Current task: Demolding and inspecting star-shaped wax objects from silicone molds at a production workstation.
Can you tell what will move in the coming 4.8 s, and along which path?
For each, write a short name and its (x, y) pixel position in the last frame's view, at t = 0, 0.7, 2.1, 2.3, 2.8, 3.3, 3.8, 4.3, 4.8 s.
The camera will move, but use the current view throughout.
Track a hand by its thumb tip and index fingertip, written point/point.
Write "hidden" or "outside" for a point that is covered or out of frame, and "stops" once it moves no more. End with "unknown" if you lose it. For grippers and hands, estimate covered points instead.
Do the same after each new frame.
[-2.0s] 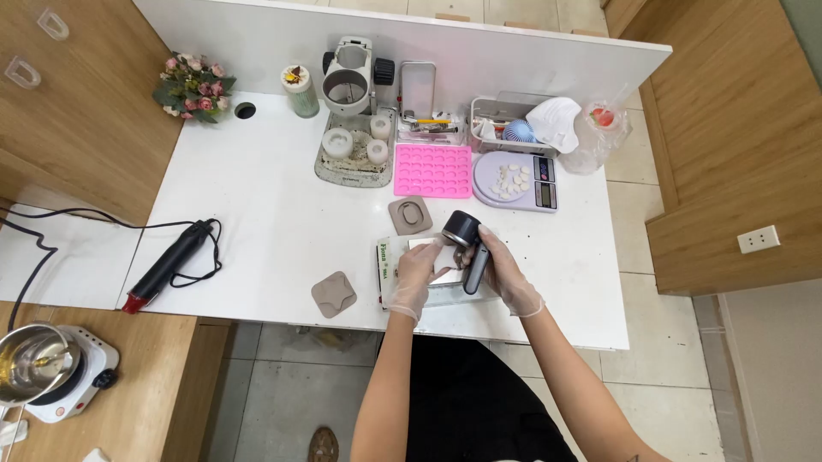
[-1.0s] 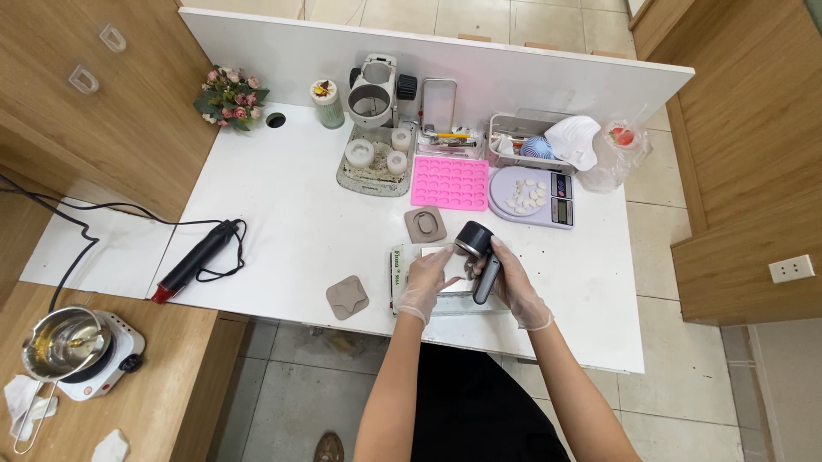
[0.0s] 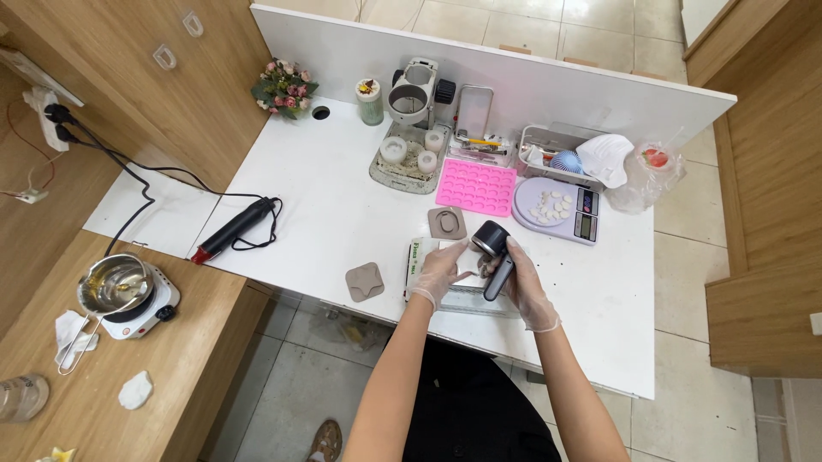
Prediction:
black handheld mini fan: (496, 252) (498, 256) (495, 235) (495, 234) (489, 240) (492, 248) (493, 247) (496, 239) (494, 240)
white wax star: (469, 263) (473, 265) (452, 261) (453, 259) (448, 261) (455, 263) (462, 257) stops
left hand: (464, 241)/(466, 252) (464, 244)/(465, 254) (439, 235)/(448, 252) (439, 230)/(447, 248) (435, 234)/(445, 249) (439, 238)/(453, 250) (443, 233)/(458, 242) stops
right hand: (513, 238)/(496, 253) (515, 243)/(498, 251) (507, 220)/(490, 224) (507, 219)/(490, 224) (501, 225)/(484, 233) (506, 232)/(489, 241) (511, 230)/(495, 248) (514, 222)/(495, 238) (510, 224)/(492, 230)

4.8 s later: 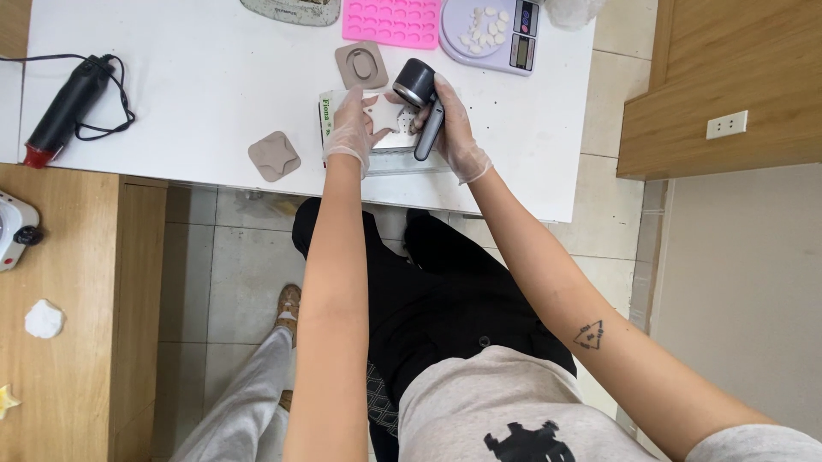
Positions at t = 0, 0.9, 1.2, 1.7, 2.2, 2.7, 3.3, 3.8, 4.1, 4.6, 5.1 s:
black handheld mini fan: (424, 100) (421, 101) (420, 101) (419, 99) (418, 103) (419, 104) (413, 108) (417, 112) stops
white wax star: (384, 114) (384, 117) (383, 117) (384, 118) (386, 118) (381, 119) (379, 128) (380, 131) (377, 122) (378, 127) (380, 129)
left hand: (360, 86)/(376, 98) (363, 88)/(374, 101) (361, 86)/(375, 101) (361, 86)/(377, 100) (368, 84)/(379, 99) (362, 87)/(375, 102) (371, 106)/(376, 113) (377, 110)/(373, 111) (380, 125)/(367, 109) (382, 118)/(364, 111) (365, 108)/(376, 112)
right hand: (442, 77)/(421, 86) (440, 80)/(418, 85) (439, 79)/(418, 95) (437, 76)/(416, 91) (438, 80)/(417, 103) (438, 82)/(417, 113) (430, 86)/(397, 103) (435, 89)/(413, 111) (438, 88)/(418, 114) stops

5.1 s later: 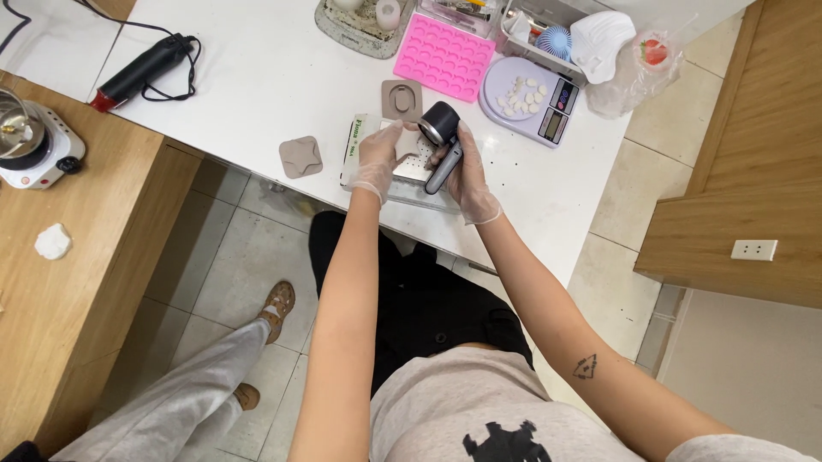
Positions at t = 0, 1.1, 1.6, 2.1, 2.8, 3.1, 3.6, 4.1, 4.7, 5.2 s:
black handheld mini fan: (446, 139) (483, 146) (464, 132) (444, 118) (447, 132) (441, 130) (446, 126) (446, 128) (457, 123) (458, 130)
white wax star: (408, 142) (419, 106) stops
left hand: (399, 120)/(409, 126) (422, 147)/(389, 88) (424, 159)/(409, 95) (413, 156)/(419, 110) (413, 174)/(433, 130) (414, 181)/(432, 135) (421, 154)/(409, 100) (427, 151)/(424, 93) (434, 138)/(427, 95) (437, 137)/(428, 96)
right hand: (465, 123)/(443, 139) (509, 137)/(478, 142) (482, 119)/(476, 125) (435, 119)/(462, 111) (436, 136)/(465, 126) (424, 141)/(458, 121) (430, 138)/(463, 117) (432, 138)/(463, 121) (463, 123)/(485, 102) (466, 119)/(474, 113)

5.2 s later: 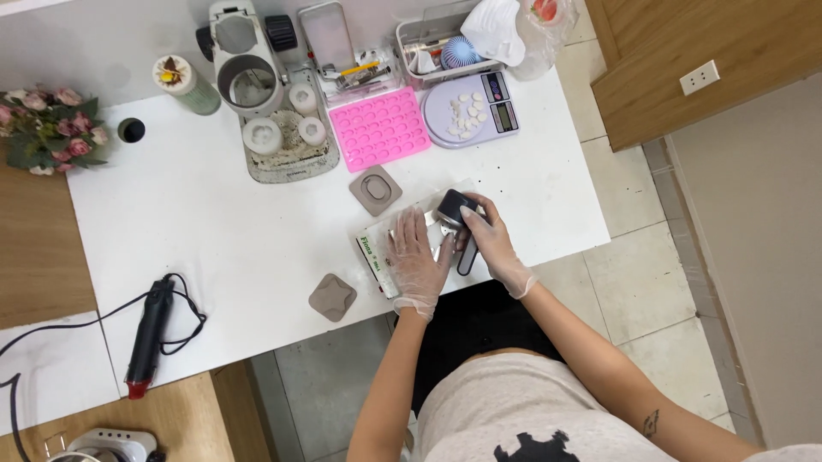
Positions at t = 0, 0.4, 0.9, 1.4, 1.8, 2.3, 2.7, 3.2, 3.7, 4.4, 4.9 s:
black handheld mini fan: (462, 222) (452, 230) (457, 227) (487, 224) (528, 248) (551, 269) (545, 273) (523, 277) (514, 253) (528, 223) (526, 223)
gray star silicone mold: (331, 296) (331, 296) (331, 296) (331, 296) (331, 296) (331, 296) (331, 296) (331, 296) (336, 274) stops
left hand: (449, 238)/(417, 211) (454, 239)/(421, 209) (453, 240)/(424, 210) (455, 236)/(428, 206) (456, 233)/(429, 204) (462, 236)/(433, 205) (466, 235)/(433, 206) (466, 234)/(435, 203) (358, 286)/(306, 283) (353, 299)/(307, 277) (347, 304)/(312, 272)
right hand: (465, 211)/(462, 195) (469, 216)/(474, 199) (473, 218)/(474, 200) (471, 215)/(471, 198) (470, 214)/(469, 197) (476, 215)/(478, 198) (480, 211)/(482, 196) (478, 208)/(480, 193) (494, 193)/(485, 186) (521, 195)/(518, 188) (518, 199)/(529, 194)

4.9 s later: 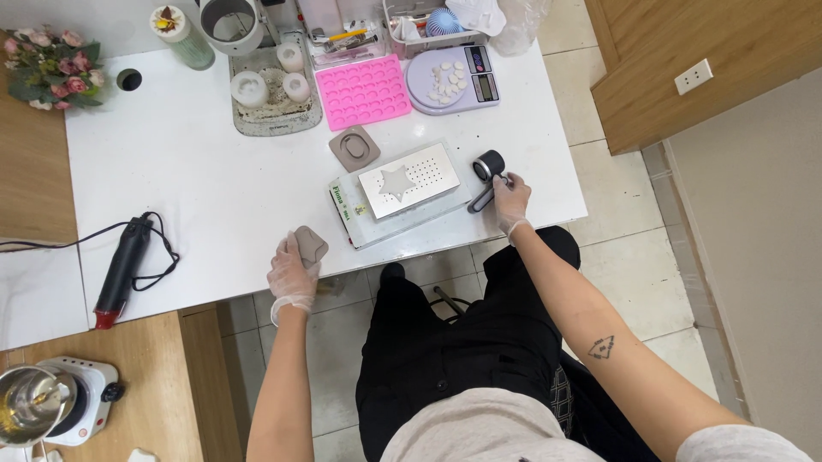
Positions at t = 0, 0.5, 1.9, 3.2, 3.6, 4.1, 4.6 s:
black handheld mini fan: (488, 176) (474, 195) (474, 195) (474, 195) (474, 195) (474, 195) (488, 177)
white wax star: (396, 182) (396, 187) (428, 165) (443, 155) (434, 159) (408, 170) (408, 179)
gray star silicone mold: (308, 246) (311, 251) (383, 182) (394, 165) (409, 174) stops
left hand: (320, 267)/(287, 231) (325, 267)/(283, 237) (398, 200)/(371, 159) (380, 163)/(383, 159) (420, 207)/(388, 154) (428, 191)/(391, 150) (433, 199)/(387, 145)
right hand: (496, 176)/(508, 173) (399, 208)/(400, 152) (440, 162)/(441, 153) (457, 150)/(459, 142) (451, 155)/(451, 147) (423, 171)/(423, 161) (482, 185)/(504, 190)

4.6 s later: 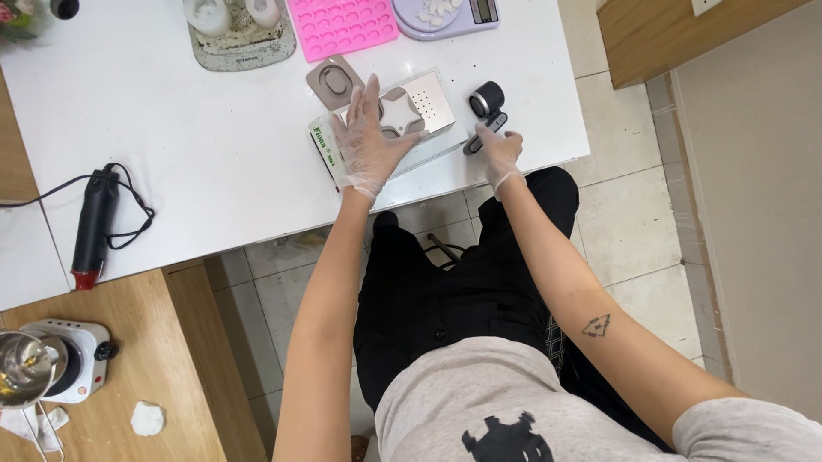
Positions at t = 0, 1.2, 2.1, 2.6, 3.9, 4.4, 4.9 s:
black handheld mini fan: (488, 113) (450, 68) (417, 83) (432, 102) (437, 113) (432, 113) (426, 112)
left hand: (426, 141)/(372, 78) (418, 138)/(378, 91) (417, 139)/(379, 94) (413, 143)/(360, 98) (425, 158)/(347, 107) (423, 149)/(359, 98) (421, 144)/(367, 100)
right hand: (480, 123)/(504, 129) (443, 89)/(445, 82) (432, 59)/(427, 69) (431, 60)/(418, 79) (433, 49)/(418, 88) (420, 55)/(408, 98) (421, 60)/(401, 95)

